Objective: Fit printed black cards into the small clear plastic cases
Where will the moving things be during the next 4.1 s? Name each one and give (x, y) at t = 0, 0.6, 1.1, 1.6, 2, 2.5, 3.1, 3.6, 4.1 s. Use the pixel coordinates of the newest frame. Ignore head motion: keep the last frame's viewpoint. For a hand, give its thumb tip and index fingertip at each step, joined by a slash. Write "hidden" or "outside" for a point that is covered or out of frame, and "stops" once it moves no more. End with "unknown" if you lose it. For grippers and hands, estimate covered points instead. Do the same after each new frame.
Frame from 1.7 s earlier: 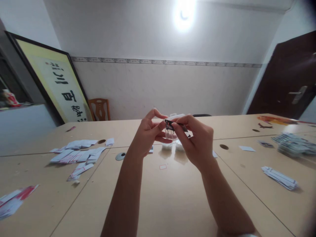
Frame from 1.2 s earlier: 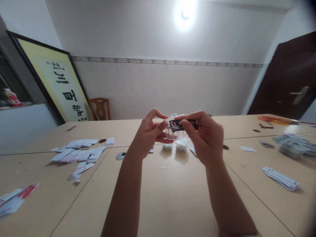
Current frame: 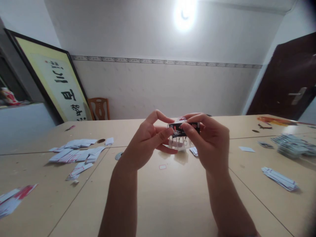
left hand: (177, 129)/(172, 126) (176, 129)/(172, 127) (177, 130)/(172, 126) (172, 123)/(171, 125) (174, 127)/(173, 127) (173, 125)/(172, 125) (178, 130)/(173, 124) stops

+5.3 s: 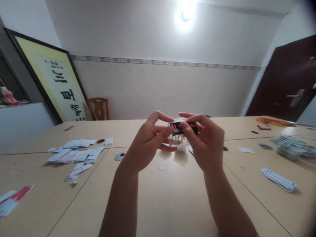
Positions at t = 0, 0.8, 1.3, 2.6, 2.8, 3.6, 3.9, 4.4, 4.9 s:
printed black card: (184, 128) (182, 126) (180, 126) (174, 125) (175, 125) (177, 126) stops
left hand: (178, 127)/(173, 126) (181, 132)/(172, 127) (179, 128)/(173, 127) (174, 131)/(164, 124) (174, 133)/(163, 125) (175, 135)/(163, 125) (176, 135)/(164, 126) (175, 136)/(166, 126) (174, 138)/(165, 125)
right hand: (182, 125)/(184, 127) (182, 122)/(182, 126) (183, 118)/(180, 128) (181, 124)/(188, 126) (184, 124)/(190, 127) (187, 121)/(189, 126) (187, 120)/(191, 125) (188, 119)/(192, 123) (188, 126)/(191, 122)

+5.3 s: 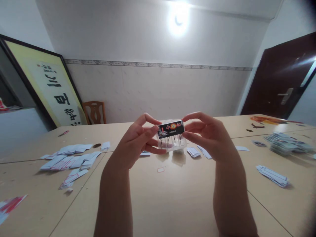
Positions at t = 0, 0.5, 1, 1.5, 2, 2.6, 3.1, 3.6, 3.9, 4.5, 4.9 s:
small clear plastic case: (172, 135) (172, 134) (171, 132) (173, 132) (173, 131) (171, 132) (170, 133) (168, 131) stops
left hand: (162, 126)/(159, 128) (168, 136)/(159, 127) (168, 135)/(160, 125) (176, 141)/(163, 126) (176, 140)/(162, 126) (173, 136)/(173, 125) (173, 135)/(172, 125) (174, 133)/(171, 122) (175, 135)/(170, 115) (176, 134)/(177, 121) (173, 132)/(176, 120)
right hand: (182, 135)/(184, 124) (180, 132)/(182, 121) (182, 127)/(179, 118) (186, 120)/(181, 123) (184, 118)/(181, 122) (180, 121)/(178, 125) (181, 124)/(178, 127) (178, 121)/(177, 124) (182, 121)/(181, 118) (180, 121)/(177, 125) (179, 122)/(176, 126)

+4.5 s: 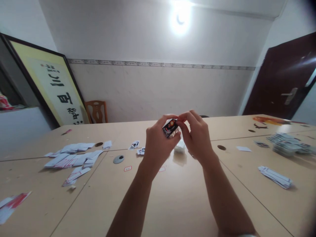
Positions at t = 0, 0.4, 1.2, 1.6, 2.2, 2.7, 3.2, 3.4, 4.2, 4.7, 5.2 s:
small clear plastic case: (170, 130) (169, 129) (166, 127) (165, 126) (165, 125) (166, 125) (167, 126) (168, 126) (172, 130) stops
left hand: (177, 133)/(179, 120) (175, 132)/(177, 120) (172, 129)/(175, 117) (171, 130)/(175, 117) (170, 131)/(174, 116) (169, 132)/(175, 116) (172, 132)/(175, 118) (175, 133)/(175, 119) (179, 137)/(180, 121) (180, 139)/(181, 122) (181, 139)/(182, 123)
right hand: (182, 121)/(178, 124) (180, 122)/(177, 126) (178, 125)/(175, 128) (177, 128)/(174, 132) (177, 131)/(172, 136) (175, 133)/(172, 137) (178, 128)/(176, 133) (172, 129)/(176, 129) (181, 118)/(183, 127) (187, 119)/(183, 129) (177, 124)/(184, 130)

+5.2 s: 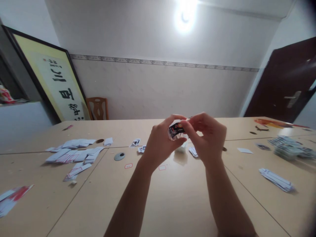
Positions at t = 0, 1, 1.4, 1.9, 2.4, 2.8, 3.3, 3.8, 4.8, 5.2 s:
printed black card: (178, 128) (173, 129) (171, 129) (169, 130) (171, 129) (173, 128) (173, 129) (185, 126) (193, 123) (191, 124)
small clear plastic case: (177, 130) (172, 127) (171, 126) (169, 126) (170, 127) (171, 128) (171, 129) (171, 130) (177, 126) (181, 127)
left hand: (185, 138)/(187, 122) (176, 133)/(182, 121) (175, 133)/(180, 121) (171, 133)/(177, 120) (172, 132)/(177, 121) (175, 135)/(179, 124) (174, 137)/(178, 125) (181, 135)/(178, 121) (181, 127)/(176, 114) (182, 124)/(181, 115)
right hand: (182, 122)/(189, 129) (180, 129)/(182, 135) (179, 131)/(180, 138) (176, 132)/(177, 138) (177, 129)/(179, 135) (180, 124)/(183, 128) (178, 125)/(183, 128) (184, 123)/(193, 125) (184, 124)/(203, 124) (183, 125)/(202, 125)

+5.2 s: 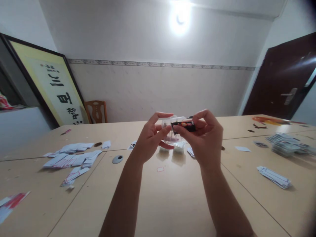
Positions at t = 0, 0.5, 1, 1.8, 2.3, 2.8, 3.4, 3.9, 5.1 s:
small clear plastic case: (174, 129) (179, 130) (178, 130) (180, 131) stops
left hand: (174, 126)/(174, 117) (172, 124)/(171, 121) (171, 123)/(171, 122) (171, 123)/(172, 122) (178, 129)/(173, 125) (175, 127)/(174, 125) (176, 127)/(173, 125) stops
right hand: (175, 127)/(193, 126) (177, 128)/(195, 128) (176, 129)/(194, 131) (177, 129)/(195, 134) (179, 128)/(197, 136) (179, 128)/(197, 134) stops

